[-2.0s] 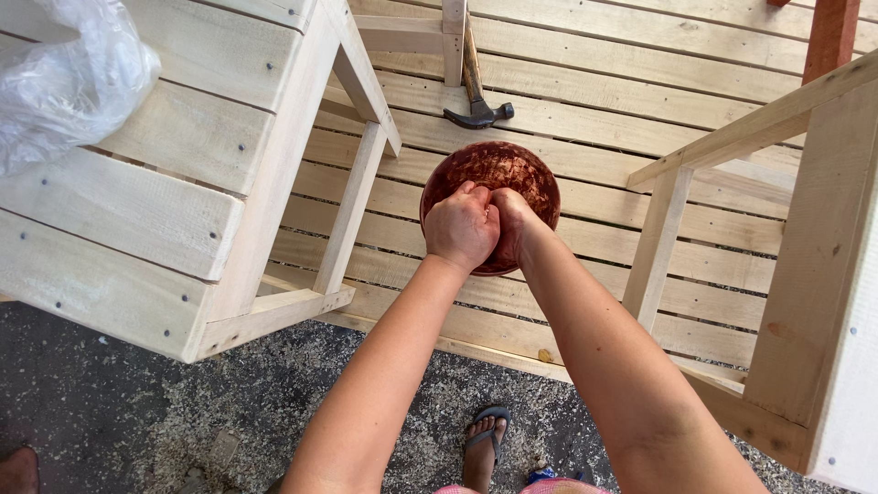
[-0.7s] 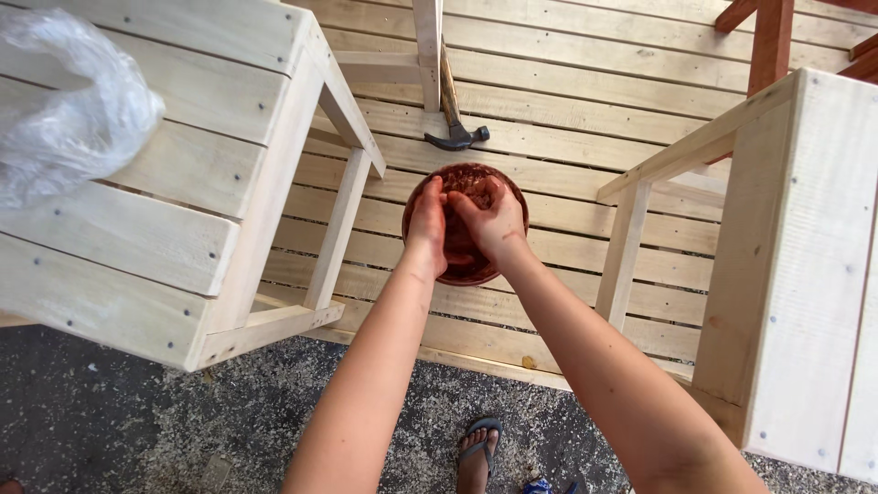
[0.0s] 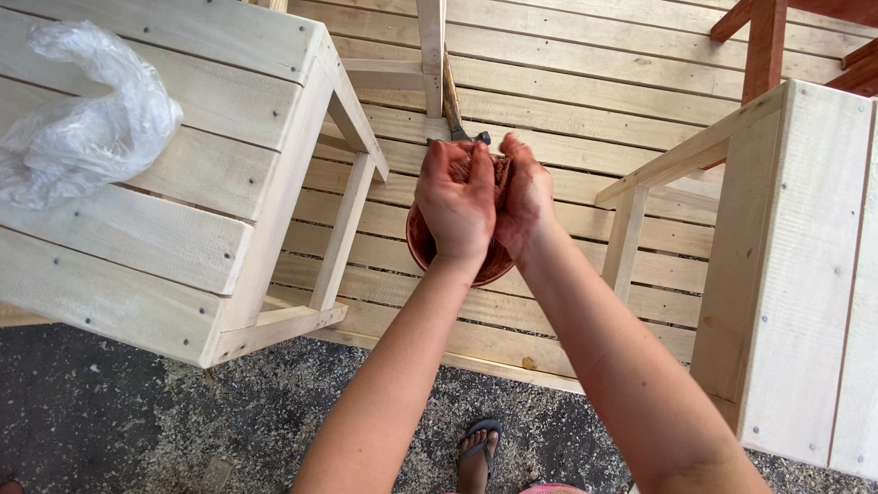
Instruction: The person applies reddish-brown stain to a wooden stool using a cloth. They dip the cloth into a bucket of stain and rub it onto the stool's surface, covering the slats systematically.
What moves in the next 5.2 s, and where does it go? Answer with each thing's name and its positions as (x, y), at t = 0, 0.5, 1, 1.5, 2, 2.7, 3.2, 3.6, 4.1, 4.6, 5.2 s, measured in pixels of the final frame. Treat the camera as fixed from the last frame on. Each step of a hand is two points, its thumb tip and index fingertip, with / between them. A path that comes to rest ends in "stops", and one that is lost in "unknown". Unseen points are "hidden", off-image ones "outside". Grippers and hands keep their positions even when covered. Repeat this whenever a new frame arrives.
stain-soaked reddish-brown cloth: (491, 174) (478, 194) (466, 211) (456, 225) (544, 219) outside outside outside (864, 314) outside outside
left hand: (482, 149)/(474, 168) (490, 202)/(485, 194) (491, 223)/(488, 219) (444, 203)/(440, 183) (530, 178)/(515, 170) (750, 245)/(738, 191) (762, 255)/(728, 200) (760, 258)/(732, 206) (763, 247)/(735, 197) (760, 245)/(735, 196) (764, 255)/(735, 204)
right hand: (513, 138)/(497, 144) (453, 175)/(441, 185) (437, 196)/(438, 211) (460, 211)/(450, 197) (528, 262)/(553, 159) outside (852, 181)/outside (874, 149)/outside (853, 317)/outside outside outside

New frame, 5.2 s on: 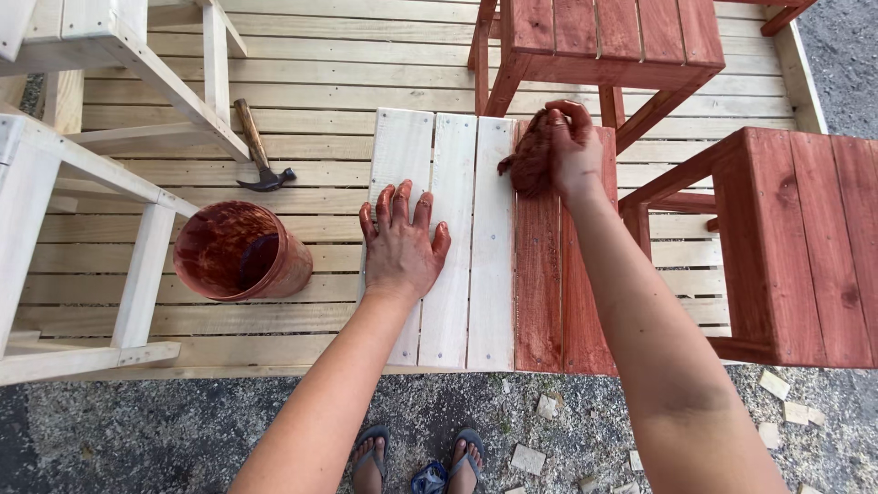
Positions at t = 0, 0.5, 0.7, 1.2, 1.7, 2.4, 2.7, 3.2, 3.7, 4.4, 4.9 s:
stain-soaked reddish-brown cloth: (535, 156) (557, 132) (562, 160) (547, 301) (554, 278) (571, 109) (576, 117) (570, 230) (572, 341) (554, 122) (547, 127)
right hand: (551, 102)/(547, 94) (526, 142)/(551, 120) (543, 180)/(557, 144) (527, 317)/(541, 287) (540, 278)/(542, 263) (555, 109)/(565, 83) (552, 126)/(585, 99) (559, 247)/(578, 224) (557, 357)/(572, 338) (556, 100)/(556, 75) (529, 133)/(551, 110)

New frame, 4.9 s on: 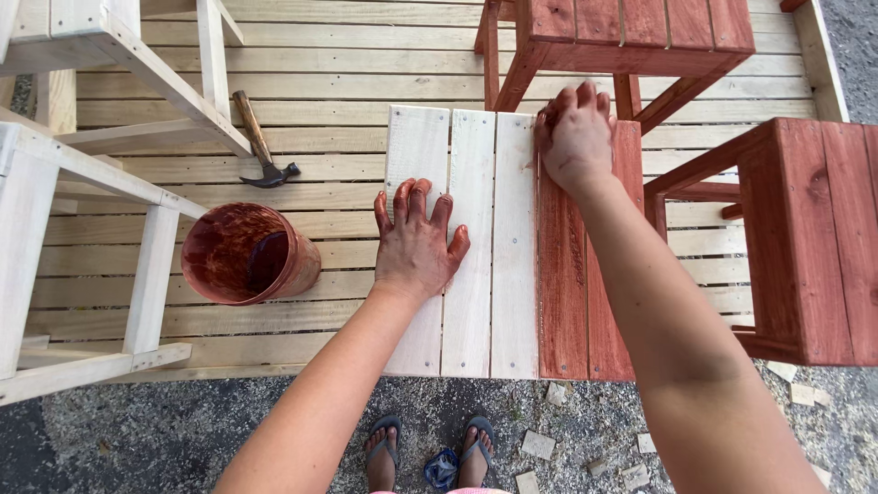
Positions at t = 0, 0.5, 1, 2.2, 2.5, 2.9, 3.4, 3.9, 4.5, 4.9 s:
stain-soaked reddish-brown cloth: (562, 118) (556, 268) (566, 351) (508, 162) (506, 262) (511, 361) (569, 220) (521, 109) (525, 194) (518, 331)
left hand: (463, 230)/(443, 199) (463, 220)/(443, 189) (462, 216)/(444, 178) (453, 222)/(435, 188) (452, 216)/(436, 182) (451, 205)/(436, 173) (455, 216)/(437, 181) (458, 227)/(437, 192) (459, 224)/(442, 190) (457, 212)/(438, 174)
right hand: (544, 124)/(567, 100) (538, 275)/(559, 260) (552, 350)/(557, 340) (489, 170)/(504, 148) (487, 269)/(502, 251) (491, 370)/(501, 346) (571, 174)/(565, 161) (490, 111)/(518, 93) (503, 203)/(525, 173) (496, 335)/(509, 323)

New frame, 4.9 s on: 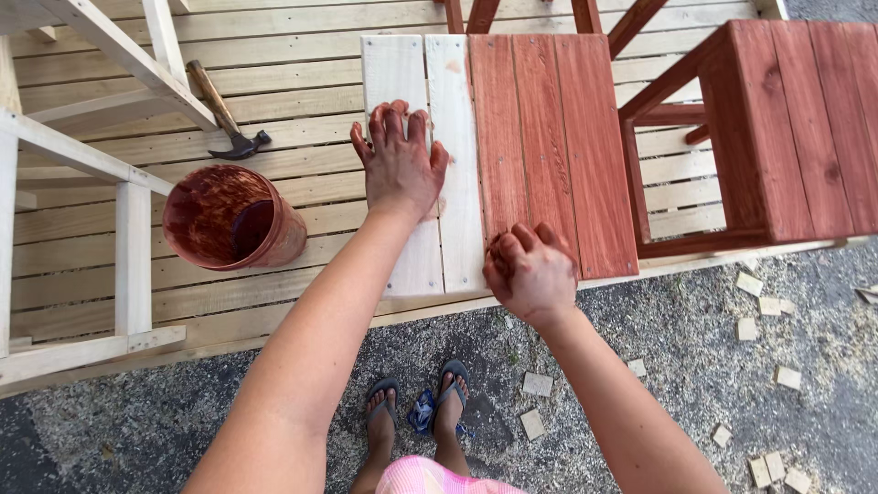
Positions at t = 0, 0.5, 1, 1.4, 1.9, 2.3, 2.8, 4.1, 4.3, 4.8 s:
stain-soaked reddish-brown cloth: (512, 255) (547, 213) (487, 85) (490, 93) (505, 215) (519, 271) (494, 90) (465, 256) (470, 289) (457, 53)
left hand: (439, 149)/(416, 113) (439, 150)/(419, 116) (442, 159)/(421, 127) (438, 157)/(419, 127) (421, 151)/(417, 117) (413, 154)/(400, 116) (416, 160)/(395, 129) (411, 145)/(391, 122) (413, 144)/(392, 121) (419, 161)/(393, 132)
right hand: (492, 261)/(502, 249) (545, 208)/(555, 172) (491, 43)/(496, 6) (430, 104)/(482, 26) (455, 273)/(486, 166) (519, 309)/(485, 244) (490, 78)/(494, 24) (454, 293)/(450, 273) (469, 317)/(456, 308) (454, 30)/(444, 9)

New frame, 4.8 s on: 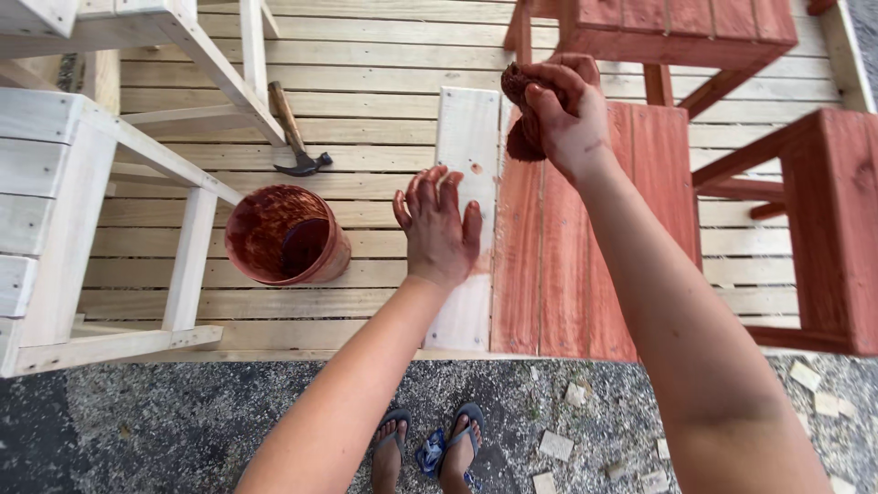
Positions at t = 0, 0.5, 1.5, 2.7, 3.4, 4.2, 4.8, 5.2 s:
stain-soaked reddish-brown cloth: (530, 110) (511, 103) (504, 332) (465, 155) (472, 309) (562, 220) (450, 97) (451, 117)
left hand: (476, 207)/(454, 175) (478, 210)/(459, 179) (468, 190)/(450, 167) (450, 204)/(425, 154) (416, 174)/(407, 144) (417, 213)/(408, 184) (385, 213)/(375, 183) (369, 193)/(361, 167)
right hand: (531, 89)/(524, 68) (497, 115)/(503, 87) (509, 374)/(496, 352) (447, 176)/(439, 153) (435, 351)/(438, 299) (572, 209)/(568, 167) (425, 98)/(432, 71) (434, 137)/(433, 132)

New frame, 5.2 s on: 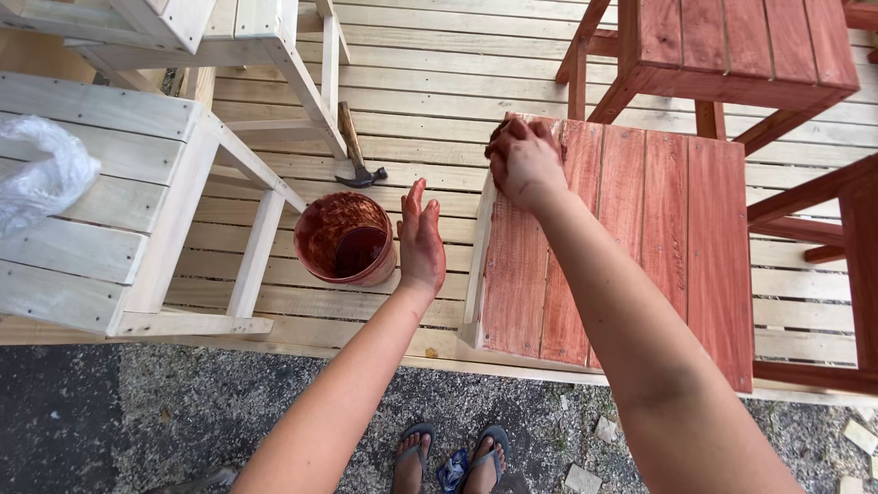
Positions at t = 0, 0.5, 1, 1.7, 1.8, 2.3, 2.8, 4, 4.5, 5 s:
stain-soaked reddish-brown cloth: (509, 140) (504, 241) (500, 323) (531, 216) (536, 197) (537, 101) (520, 115) (514, 314) (597, 154) (584, 125)
left hand: (428, 204)/(421, 180) (448, 203)/(439, 179) (454, 205)/(447, 180) (437, 179)/(430, 163) (434, 172)/(427, 156) (419, 158)/(412, 144) (415, 153)/(416, 143) (426, 200)/(433, 187) (418, 181)/(420, 171) (414, 168)/(424, 162)
right hand: (491, 157)/(490, 153) (483, 260)/(478, 251) (476, 345)/(469, 334) (507, 224)/(516, 205) (510, 197)/(519, 194) (515, 97)/(527, 93) (487, 124)/(513, 108) (485, 333)/(501, 317) (582, 148)/(590, 148) (551, 128)/(571, 121)

